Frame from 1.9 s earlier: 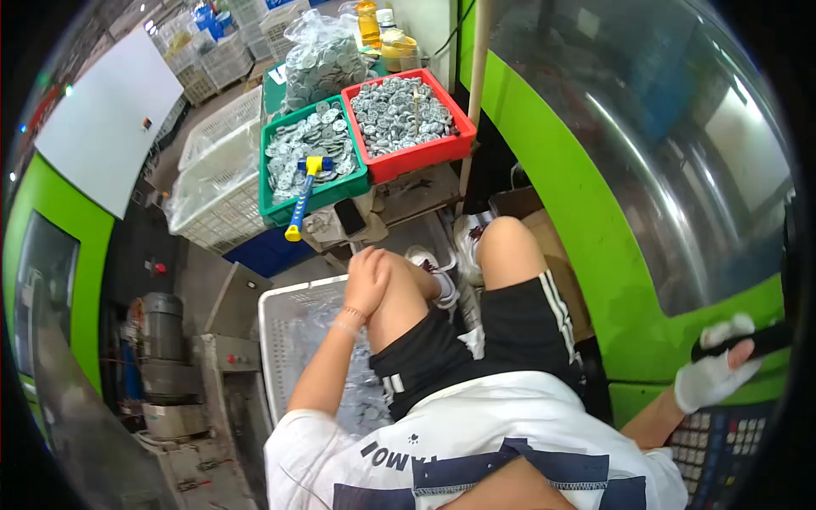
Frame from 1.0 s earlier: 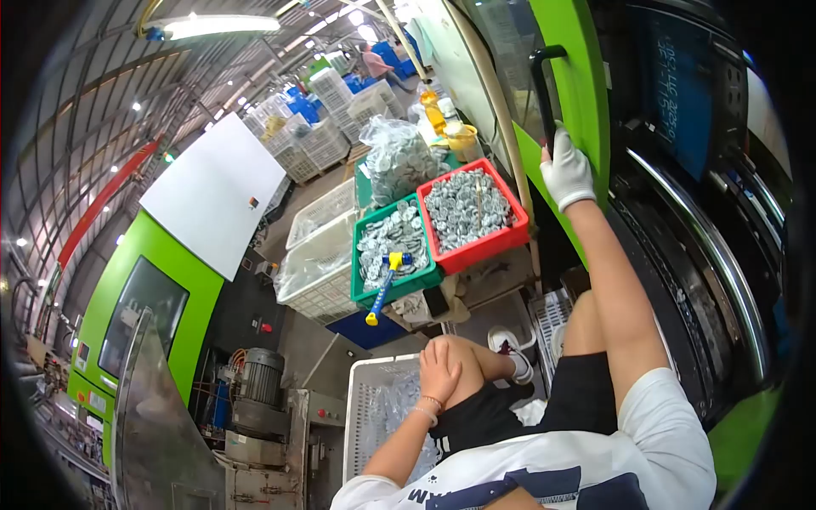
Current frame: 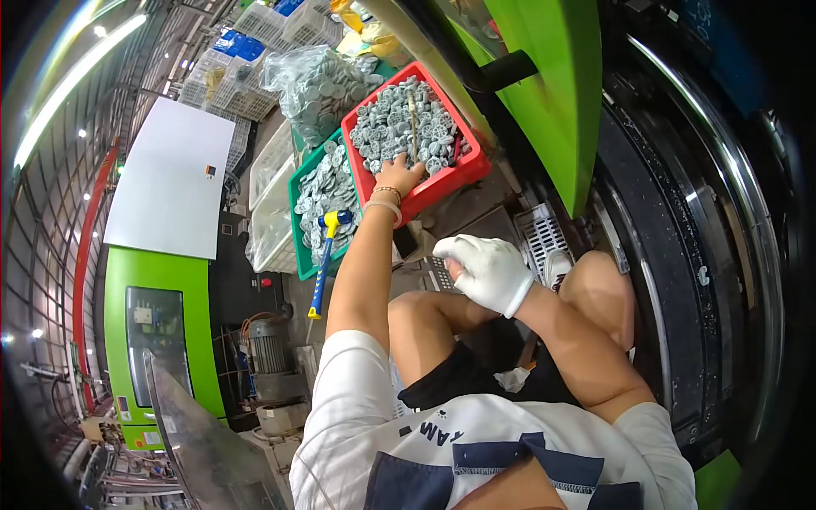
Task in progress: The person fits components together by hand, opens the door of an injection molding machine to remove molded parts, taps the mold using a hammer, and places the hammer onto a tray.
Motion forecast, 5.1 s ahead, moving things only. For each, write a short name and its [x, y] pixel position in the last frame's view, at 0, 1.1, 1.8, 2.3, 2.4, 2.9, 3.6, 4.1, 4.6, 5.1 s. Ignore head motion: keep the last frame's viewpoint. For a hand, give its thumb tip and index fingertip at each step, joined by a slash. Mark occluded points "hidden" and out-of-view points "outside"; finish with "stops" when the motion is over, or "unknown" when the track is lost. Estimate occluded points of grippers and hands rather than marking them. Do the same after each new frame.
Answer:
handful of small round metal inserts: hidden hidden hidden [375, 161] [379, 163] [374, 165] [413, 327] [377, 427] [420, 407] [441, 362]
small round metal insert: hidden hidden hidden hidden hidden hidden [404, 305] [372, 398] [420, 374] hidden
left hand: [421, 167]/[403, 157] [405, 165]/[397, 174] [411, 164]/[398, 169] [355, 144]/[367, 145] [359, 143]/[369, 148] [359, 145]/[370, 152] [399, 300]/[405, 307] [360, 404]/[383, 408] [408, 375]/[425, 396] [436, 333]/[448, 339]
right hand: [451, 263]/[443, 252] [456, 255]/[450, 245] [455, 253]/[450, 245] [459, 253]/[449, 242] [460, 253]/[451, 242] [458, 247]/[449, 236] [416, 313]/[407, 302] [408, 410]/[367, 416] [418, 412]/[410, 357] unknown

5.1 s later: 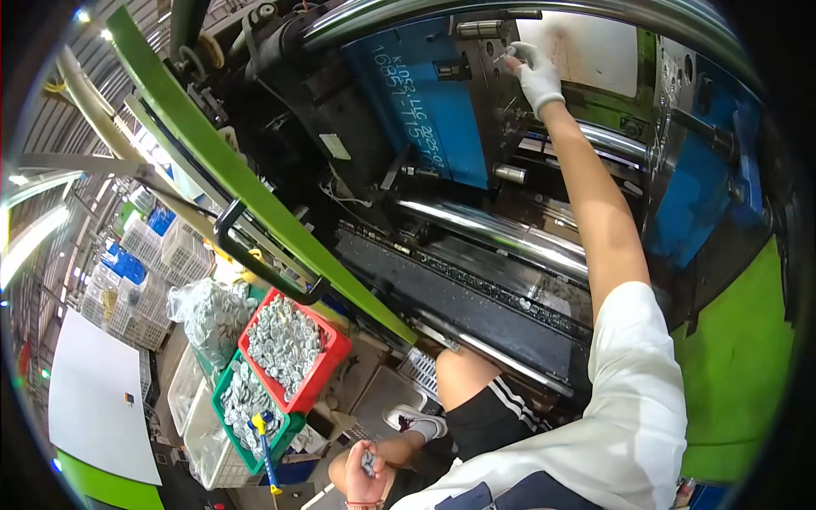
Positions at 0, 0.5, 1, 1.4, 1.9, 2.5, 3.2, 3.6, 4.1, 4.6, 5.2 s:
handful of small round metal inserts: [369, 462] [368, 459] [372, 455] [382, 437] [349, 422] [350, 429] [351, 446] [361, 446] [365, 446] [372, 441] [361, 422]
small round metal insert: hidden hidden hidden hidden [344, 411] [339, 397] [504, 78] [502, 77] [498, 72] hidden hidden
left hand: [354, 445]/[364, 446] [359, 440]/[365, 443] [361, 437]/[367, 439] [363, 420]/[380, 423] [298, 394]/[354, 382] [328, 402]/[347, 402] [338, 428]/[346, 435] [345, 429]/[355, 436] [351, 429]/[359, 435] [356, 420]/[368, 429] [311, 392]/[354, 371]
right hand: [506, 59]/[509, 48] [492, 56]/[495, 45] [489, 53]/[492, 43] [502, 65]/[506, 50] [359, 414]/[339, 406] [342, 408]/[328, 383] [501, 82]/[504, 70] [499, 82]/[502, 70] [496, 79]/[498, 65] [508, 89]/[508, 76] [375, 409]/[347, 402]

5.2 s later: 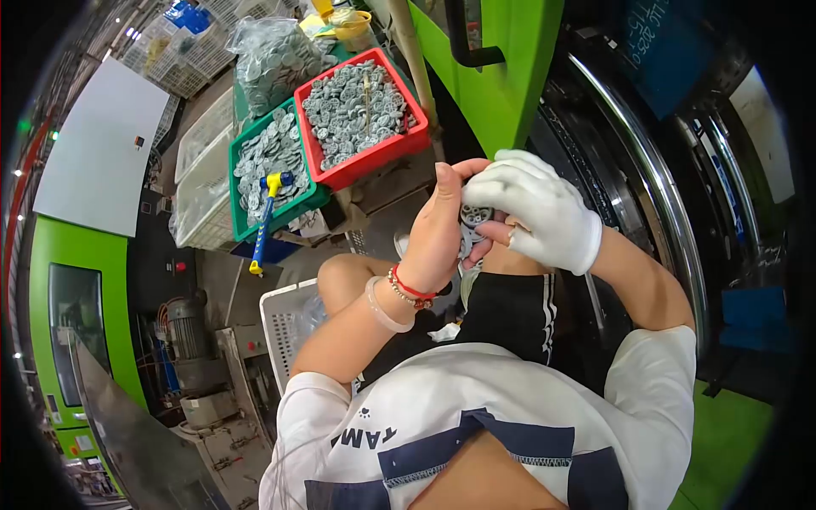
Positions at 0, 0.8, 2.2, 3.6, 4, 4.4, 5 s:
handful of small round metal inserts: [468, 240] [504, 239] [413, 269] [406, 276] [466, 249] [473, 235] hidden
small round metal insert: [476, 212] [511, 205] [723, 90] [720, 88] hidden hidden hidden
small round metal insert: hidden hidden hidden hidden [472, 236] [496, 188] [587, 150]
left hand: [435, 162]/[494, 171] [507, 199]/[525, 211] [412, 246]/[414, 259] [406, 253]/[407, 265] [468, 233]/[476, 222] [485, 190]/[500, 200] [570, 155]/[580, 183]
right hand: [492, 233]/[475, 203] [543, 221]/[532, 182] [720, 92]/[727, 90] [715, 98]/[721, 91] [729, 107]/[732, 93] [507, 216]/[493, 173] [613, 167]/[586, 131]

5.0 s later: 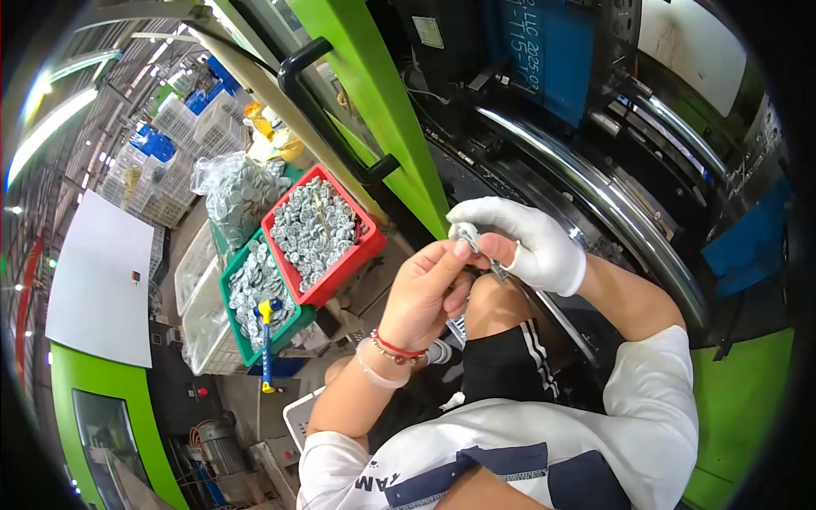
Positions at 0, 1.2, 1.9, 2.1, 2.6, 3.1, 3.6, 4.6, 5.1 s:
small round metal insert: [463, 235] [634, 50] [631, 49] [632, 50] [628, 52] hidden hidden hidden hidden
small round metal insert: hidden hidden hidden hidden hidden hidden [379, 245] [579, 65] [638, 33]
left hand: [452, 244]/[473, 260] [338, 121]/[346, 133] [332, 126]/[338, 127] [332, 126]/[336, 125] [335, 126]/[343, 130] [353, 128]/[341, 129] [342, 216]/[372, 183] [354, 159]/[344, 138] [328, 108]/[324, 111]
right hand: [479, 245]/[457, 217] [631, 53]/[636, 45] [629, 52]/[633, 44] [628, 52]/[633, 45] [625, 58]/[627, 48] [625, 64]/[629, 50] [414, 250]/[388, 204] [588, 81]/[589, 52] [633, 35]/[636, 28]

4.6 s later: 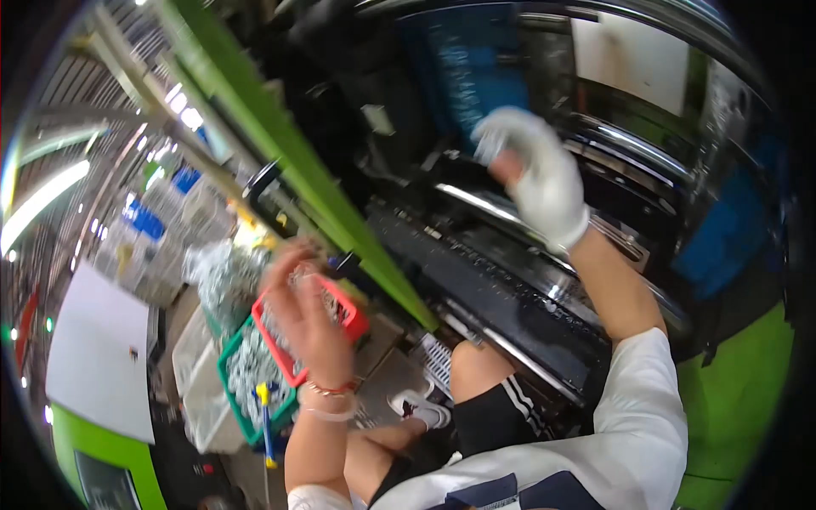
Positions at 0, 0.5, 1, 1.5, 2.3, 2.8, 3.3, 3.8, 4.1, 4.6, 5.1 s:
small round metal insert: [488, 147] [573, 67] [566, 62] [566, 63] [562, 67] hidden hidden hidden hidden hidden hidden
small round metal insert: hidden hidden hidden hidden hidden hidden hidden [299, 334] [309, 346] [330, 359] [403, 217]
left hand: [305, 275]/[297, 257] [289, 219]/[287, 220] [291, 219]/[289, 217] [287, 221]/[285, 217] [287, 221]/[284, 219] [322, 278]/[302, 267] [297, 344]/[296, 340] [295, 334]/[293, 332] [304, 350]/[303, 338] [316, 361]/[320, 355] [280, 274]/[244, 271]
right hand: [499, 160]/[497, 129] [568, 71]/[570, 62] [561, 65]/[566, 55] [561, 66]/[568, 58] [562, 78]/[566, 61] [296, 263]/[269, 245] [286, 257]/[296, 247] [299, 256]/[303, 239] [314, 294]/[310, 269] [328, 369]/[323, 345] [409, 219]/[404, 192]

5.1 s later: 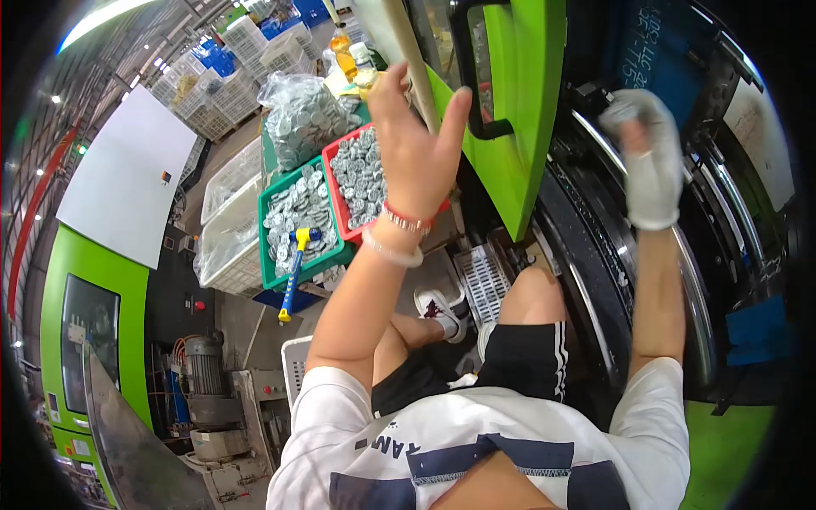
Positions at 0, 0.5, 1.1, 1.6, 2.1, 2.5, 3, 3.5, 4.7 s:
small round metal insert: [617, 117] [734, 98] [737, 86] [736, 81] [735, 82] [731, 82] hidden hidden hidden
left hand: [462, 95]/[416, 73] [463, 57]/[443, 42] [482, 52]/[456, 31] [485, 53]/[457, 30] [480, 54]/[453, 32] [488, 52]/[458, 26] [482, 95]/[459, 68] [326, 262]/[325, 256] [339, 238]/[351, 228]
right hand: [626, 123]/[625, 98] [732, 96]/[737, 93] [733, 84]/[739, 82] [731, 77]/[738, 77] [733, 81]/[739, 79] [732, 83]/[736, 81] [728, 93]/[733, 84] [401, 130]/[400, 113] [440, 162]/[455, 130]

